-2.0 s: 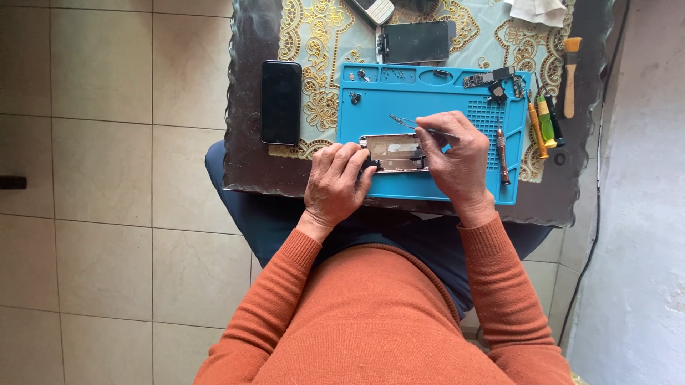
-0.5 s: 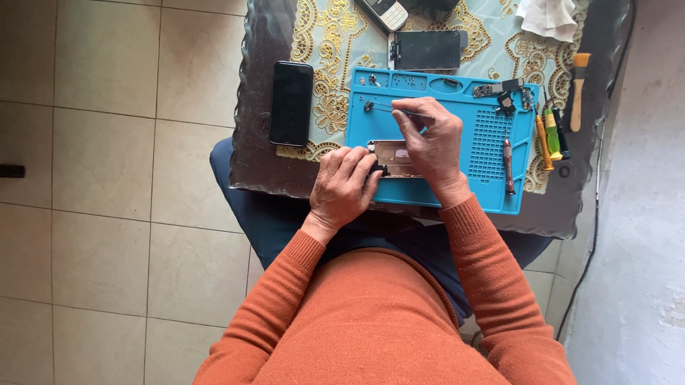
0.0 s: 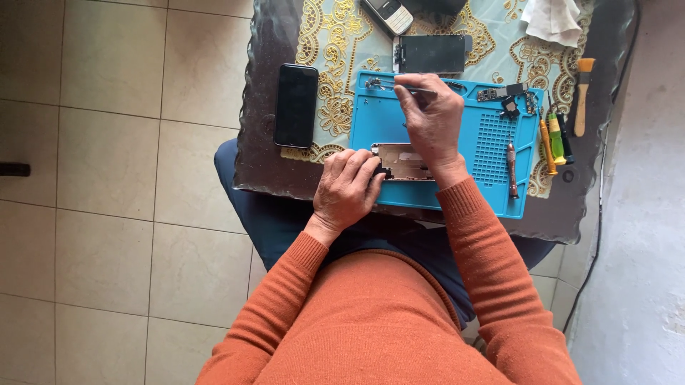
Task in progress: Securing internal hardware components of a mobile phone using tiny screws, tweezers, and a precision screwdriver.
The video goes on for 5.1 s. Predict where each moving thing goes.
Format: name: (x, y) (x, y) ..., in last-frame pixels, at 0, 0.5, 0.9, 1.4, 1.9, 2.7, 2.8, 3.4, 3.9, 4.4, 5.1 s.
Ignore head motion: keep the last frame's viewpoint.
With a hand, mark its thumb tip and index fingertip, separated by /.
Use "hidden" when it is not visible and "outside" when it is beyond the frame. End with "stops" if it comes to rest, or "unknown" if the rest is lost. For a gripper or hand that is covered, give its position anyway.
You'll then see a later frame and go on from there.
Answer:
metal tweezers: (408, 89) (487, 158) (479, 176) (480, 172) (479, 172) (478, 172) (478, 173) (477, 174) (477, 168) (440, 150) (457, 148)
right hand: (397, 84)/(395, 77) (484, 157)/(487, 146) (471, 178)/(475, 164) (475, 175)/(477, 160) (475, 173)/(480, 159) (475, 171)/(477, 157) (475, 172)/(477, 157) (472, 173)/(469, 162) (469, 163)/(469, 156) (432, 148)/(430, 140) (445, 140)/(443, 137)

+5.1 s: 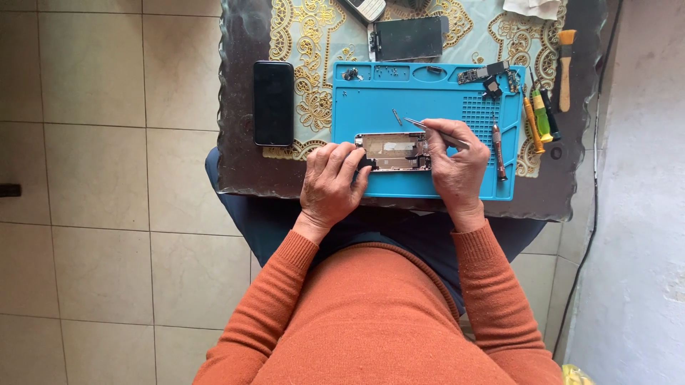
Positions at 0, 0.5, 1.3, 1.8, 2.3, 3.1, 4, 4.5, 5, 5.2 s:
metal tweezers: (439, 133) (438, 132) (446, 109) (437, 108) (470, 156) (472, 161) (472, 161) (472, 163) (471, 161) (449, 152)
left hand: (369, 165)/(362, 149) (369, 166)/(361, 150) (368, 166)/(362, 151) (368, 165)/(361, 150) (366, 141)/(363, 135) (382, 112)/(379, 118) stops
right hand: (426, 126)/(423, 123) (428, 126)/(426, 122) (442, 104)/(442, 102) (433, 104)/(432, 102) (463, 153)/(466, 148) (463, 155)/(465, 151) (464, 155)/(465, 152) (464, 157)/(465, 154) (464, 157)/(465, 154) (439, 146)/(440, 138)

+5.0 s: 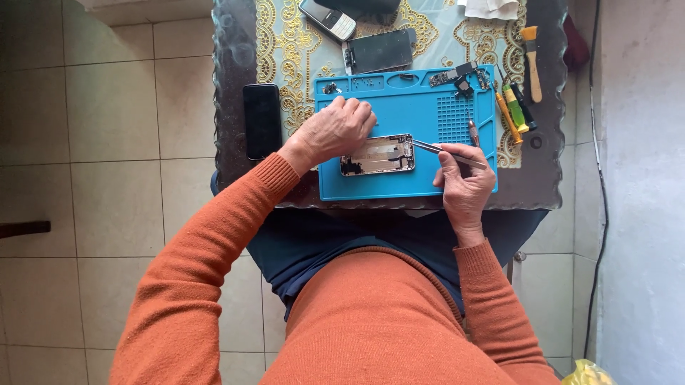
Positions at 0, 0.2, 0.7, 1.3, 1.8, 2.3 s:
metal tweezers: (448, 154) (423, 145) (398, 142) (402, 140) (395, 145) (412, 119)
left hand: (362, 119)/(361, 119) (360, 120)/(360, 120) (361, 117)/(361, 118) (361, 118)/(361, 120) (362, 116)/(360, 118) (353, 108)/(355, 117)
right hand: (441, 151)/(442, 148) (414, 141)/(412, 134) (394, 141)/(383, 140) (396, 136)/(387, 137) (393, 143)/(381, 143) (396, 119)/(396, 114)

